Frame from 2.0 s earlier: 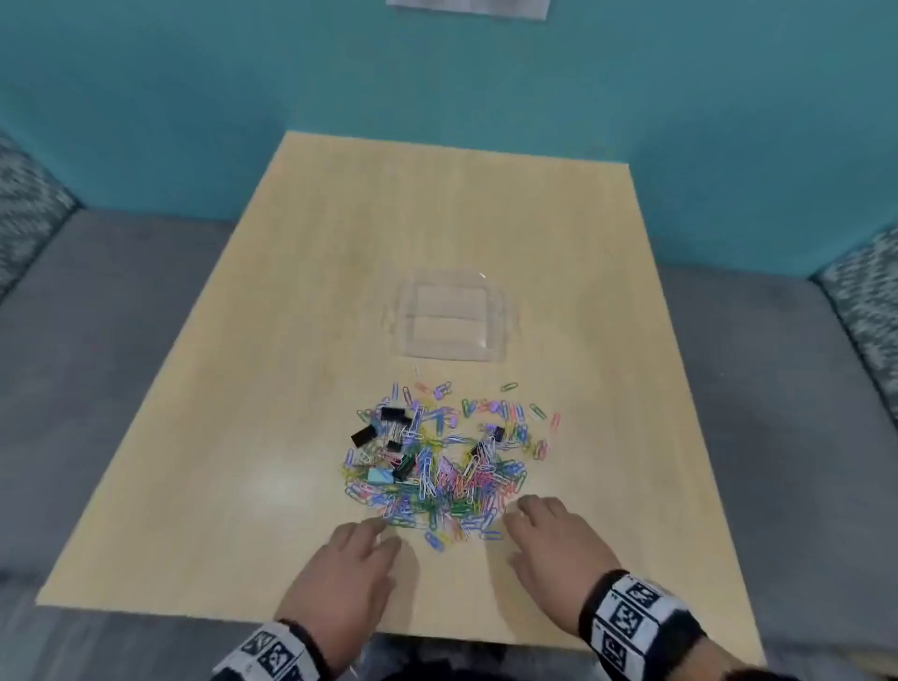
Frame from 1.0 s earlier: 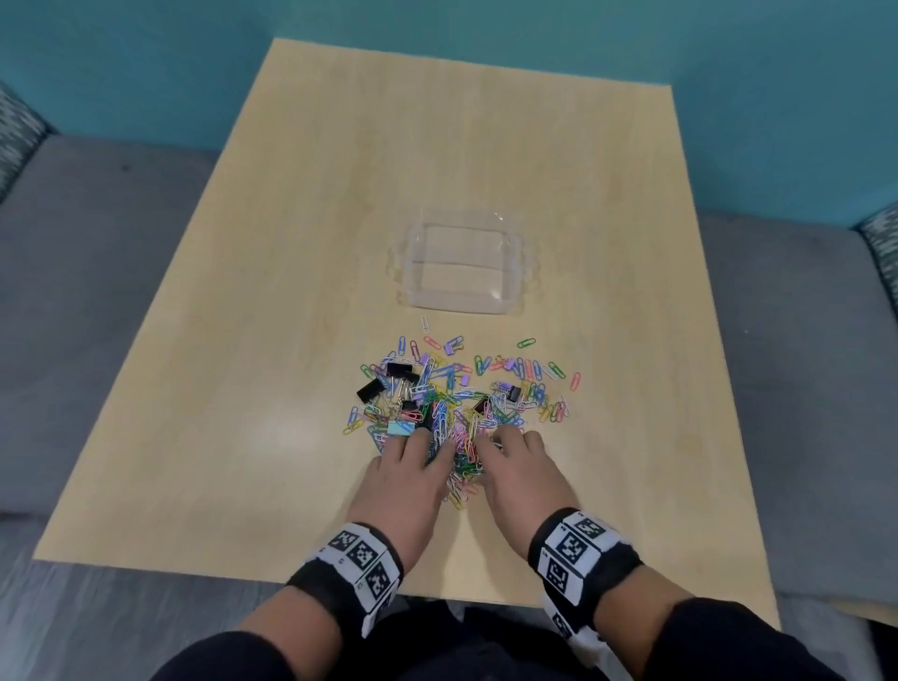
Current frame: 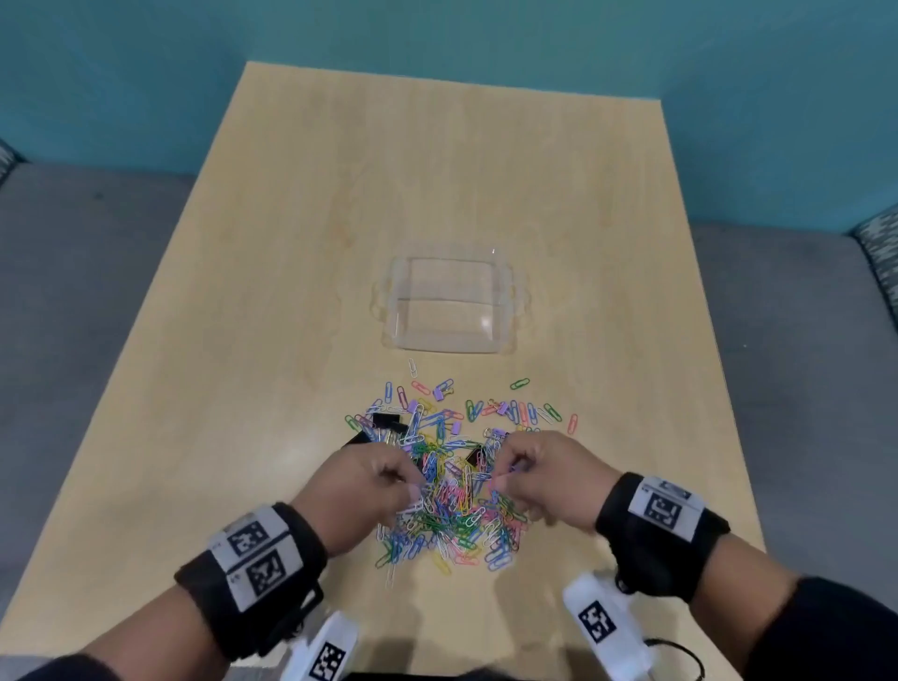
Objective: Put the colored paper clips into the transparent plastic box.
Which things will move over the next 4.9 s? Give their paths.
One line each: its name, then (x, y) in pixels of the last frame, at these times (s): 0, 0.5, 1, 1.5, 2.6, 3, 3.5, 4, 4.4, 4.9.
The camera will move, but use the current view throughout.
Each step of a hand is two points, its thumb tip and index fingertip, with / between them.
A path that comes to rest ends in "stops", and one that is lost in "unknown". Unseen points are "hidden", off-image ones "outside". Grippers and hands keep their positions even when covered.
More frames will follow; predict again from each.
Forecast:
pile of colored paper clips: (449, 491) (447, 489) (447, 489) (446, 502) (441, 475) (443, 477) (444, 484) (448, 484) (448, 484) (441, 484)
left hand: (412, 493)/(413, 495) (426, 300)/(434, 299) (353, 410)/(360, 396) (358, 493)/(367, 470) (445, 532)/(452, 476) (404, 537)/(421, 527) (420, 507)/(421, 511) (423, 319)/(421, 321) (391, 362)/(394, 345) (424, 622)/(416, 548)
right hand: (499, 484)/(504, 486) (469, 300)/(468, 300) (571, 415)/(539, 374) (568, 513)/(542, 463) (473, 533)/(466, 473) (515, 533)/(484, 519) (510, 510)/(505, 516) (501, 329)/(502, 326) (533, 362)/(531, 341) (493, 583)/(504, 505)

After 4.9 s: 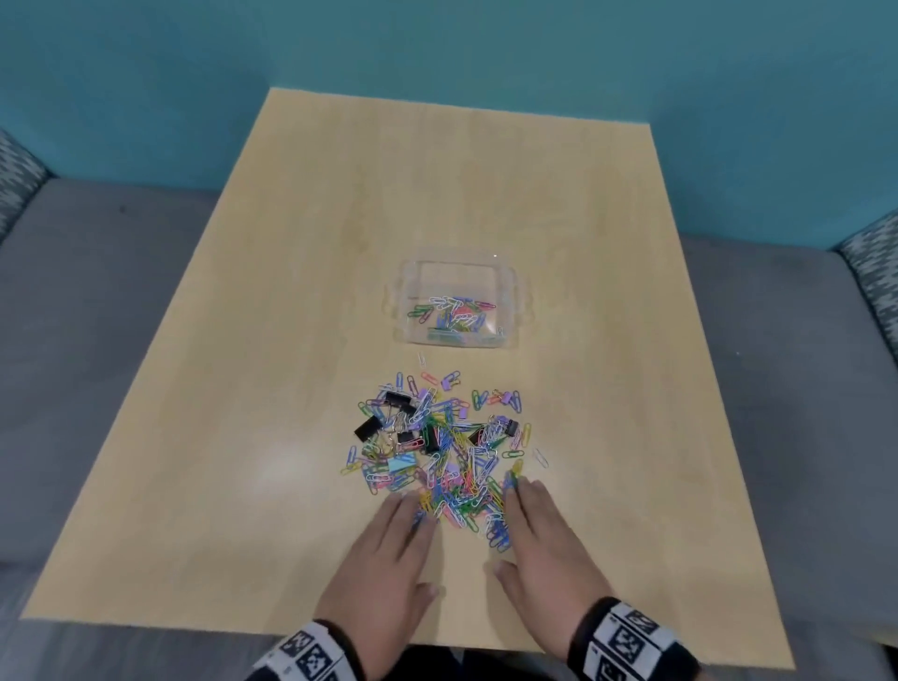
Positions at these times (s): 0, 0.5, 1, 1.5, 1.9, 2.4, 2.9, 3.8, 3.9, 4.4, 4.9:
light blue binder clip: (403, 461) (410, 459) (433, 442) stops
left hand: (432, 593)/(424, 528) (428, 559)/(423, 479) (417, 540)/(439, 497) (406, 497)/(413, 500) (412, 458)/(410, 454) (428, 297)/(435, 288) (397, 544)/(388, 495) (415, 551)/(407, 513) (418, 568)/(412, 521) (447, 531)/(442, 475) (413, 514)/(416, 517)
right hand: (497, 557)/(508, 485) (480, 543)/(493, 466) (516, 559)/(489, 517) (508, 489)/(496, 492) (511, 451)/(512, 442) (486, 295)/(478, 286) (534, 520)/(540, 469) (534, 525)/(517, 466) (525, 549)/(508, 497) (472, 521)/(469, 469) (515, 501)/(493, 500)

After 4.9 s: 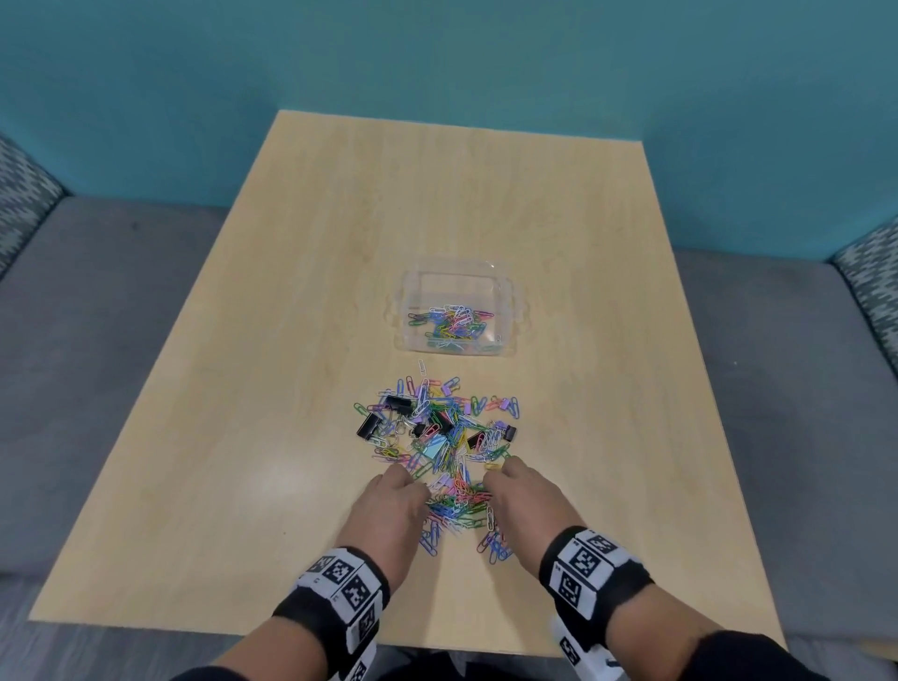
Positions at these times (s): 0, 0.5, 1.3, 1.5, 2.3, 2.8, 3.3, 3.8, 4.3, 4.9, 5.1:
pile of colored paper clips: (452, 463) (452, 463) (453, 463) (453, 463) (448, 458) (447, 446) (450, 459) stops
left hand: (413, 517)/(416, 520) (405, 499)/(413, 495) (406, 356)/(411, 348) (396, 522)/(410, 489) (448, 535)/(422, 462) (429, 520)/(425, 506) (414, 492)/(418, 496) (421, 417)/(409, 425) (412, 332)/(415, 320) (422, 567)/(432, 542) (426, 550)/(401, 478)
right hand: (513, 504)/(492, 503) (517, 495)/(511, 493) (518, 364)/(511, 350) (545, 516)/(526, 474) (463, 540)/(479, 464) (491, 516)/(480, 500) (506, 487)/(500, 492) (512, 427)/(510, 423) (506, 335)/(501, 324) (493, 569)/(477, 549) (496, 545)/(509, 483)

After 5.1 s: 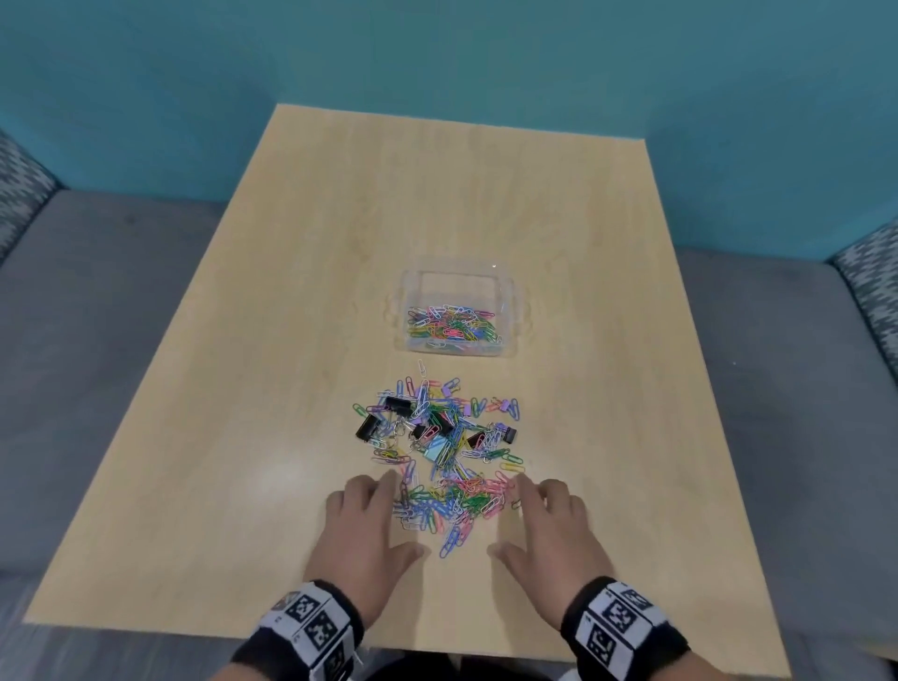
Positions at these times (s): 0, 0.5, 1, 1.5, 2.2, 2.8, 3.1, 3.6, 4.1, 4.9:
left hand: (425, 553)/(400, 480) (435, 510)/(431, 472) (414, 500)/(415, 500) (382, 500)/(396, 496) (384, 423)/(391, 418) (392, 399)/(399, 390) (425, 561)/(410, 498) (424, 554)/(449, 482) (413, 543)/(434, 509) (382, 543)/(401, 510)
right hand: (496, 549)/(509, 486) (480, 503)/(467, 477) (485, 493)/(487, 491) (492, 481)/(504, 491) (511, 407)/(507, 408) (523, 393)/(520, 387) (513, 513)/(509, 479) (479, 538)/(480, 471) (498, 534)/(484, 517) (510, 492)/(507, 498)

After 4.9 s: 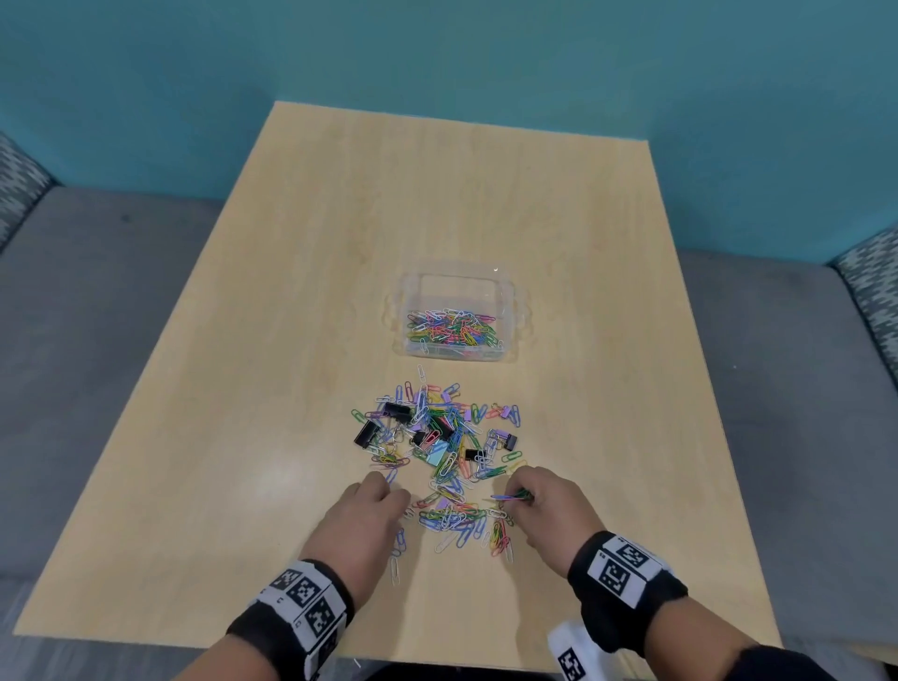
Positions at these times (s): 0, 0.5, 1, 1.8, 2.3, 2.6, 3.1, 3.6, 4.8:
left hand: (381, 552)/(400, 519) (379, 509)/(393, 505) (401, 376)/(401, 365) (333, 612)/(356, 595) (407, 557)/(382, 494) (437, 563)/(432, 501) (397, 558)/(409, 539) (367, 543)/(384, 526) (388, 324)/(401, 317)
right hand: (511, 501)/(508, 506) (509, 489)/(507, 492) (503, 380)/(505, 371) (568, 589)/(549, 571) (494, 550)/(512, 493) (443, 548)/(456, 494) (491, 536)/(471, 523) (492, 507)/(491, 513) (513, 332)/(510, 334)

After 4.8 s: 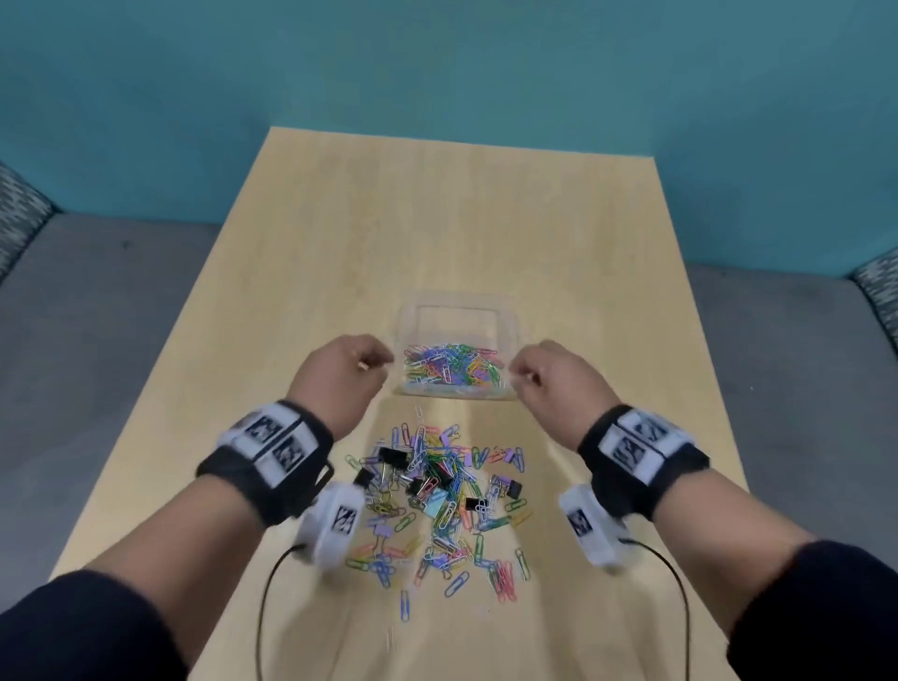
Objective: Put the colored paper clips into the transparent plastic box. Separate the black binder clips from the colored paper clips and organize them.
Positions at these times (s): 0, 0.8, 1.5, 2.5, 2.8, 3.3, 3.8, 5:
pile of colored paper clips: (443, 506) (439, 508) (440, 502) (442, 504) (443, 506) (443, 506) (429, 516) (399, 542)
large black binder clip: (363, 479) (363, 479) (363, 479) (363, 479) (363, 479) (363, 479) hidden (327, 485)
large black binder clip: (393, 458) (393, 458) (393, 458) (393, 458) (393, 458) (393, 458) (400, 466) (368, 474)
left hand: (381, 370)/(395, 363) (378, 626)/(362, 563) (410, 608)/(410, 584) (379, 571)/(389, 558) (387, 422)/(392, 419) (359, 409)/(380, 405) (374, 474)/(403, 449) (343, 551)/(348, 515)
right hand: (514, 377)/(510, 379) (497, 618)/(503, 552) (479, 591)/(474, 583) (527, 533)/(520, 543) (515, 424)/(511, 428) (505, 413)/(487, 413) (473, 481)/(453, 450) (436, 528)/(419, 490)

